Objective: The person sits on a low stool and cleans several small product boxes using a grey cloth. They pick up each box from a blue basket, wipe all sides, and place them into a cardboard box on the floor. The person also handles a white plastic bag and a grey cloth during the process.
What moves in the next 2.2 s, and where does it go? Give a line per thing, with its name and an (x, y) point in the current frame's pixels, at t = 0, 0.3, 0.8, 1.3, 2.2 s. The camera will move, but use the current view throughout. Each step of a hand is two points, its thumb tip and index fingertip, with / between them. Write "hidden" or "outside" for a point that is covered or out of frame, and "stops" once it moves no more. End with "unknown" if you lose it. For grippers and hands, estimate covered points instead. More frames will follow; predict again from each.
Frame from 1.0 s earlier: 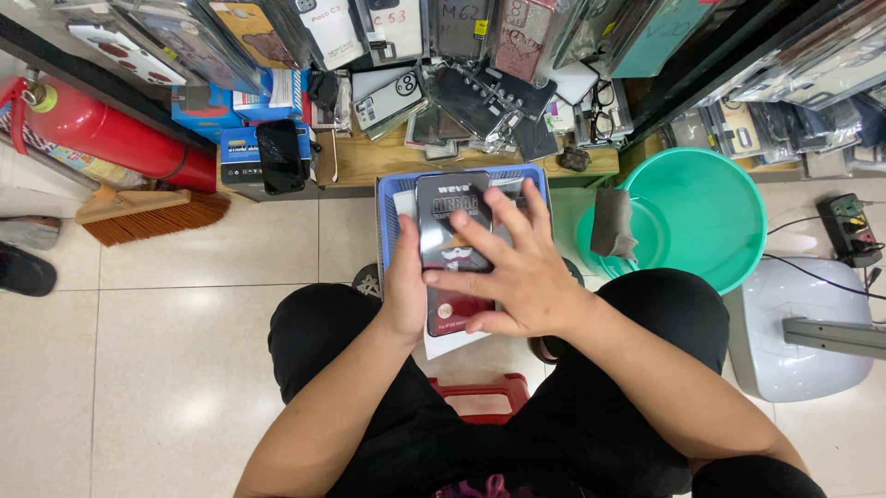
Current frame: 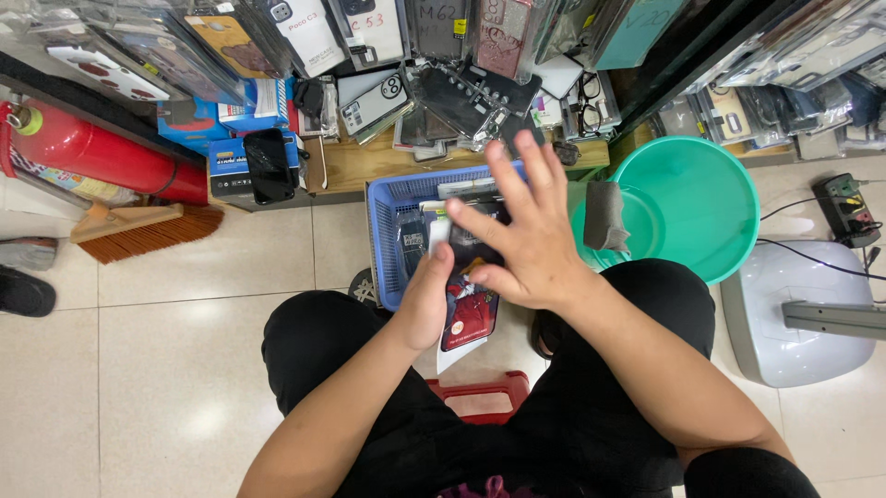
black and red tempered glass pack with white backing: (464, 277) (459, 272) (449, 262) (413, 235) (370, 215)
left hand: (442, 238)/(494, 240) (418, 244)/(477, 227) (407, 225)/(461, 205) (366, 201)/(414, 183) (318, 195)/(371, 169)
right hand: (472, 288)/(442, 208) (479, 255)/(454, 185) (492, 237)/(479, 164) (473, 282)/(444, 204) (449, 361)/(408, 295)

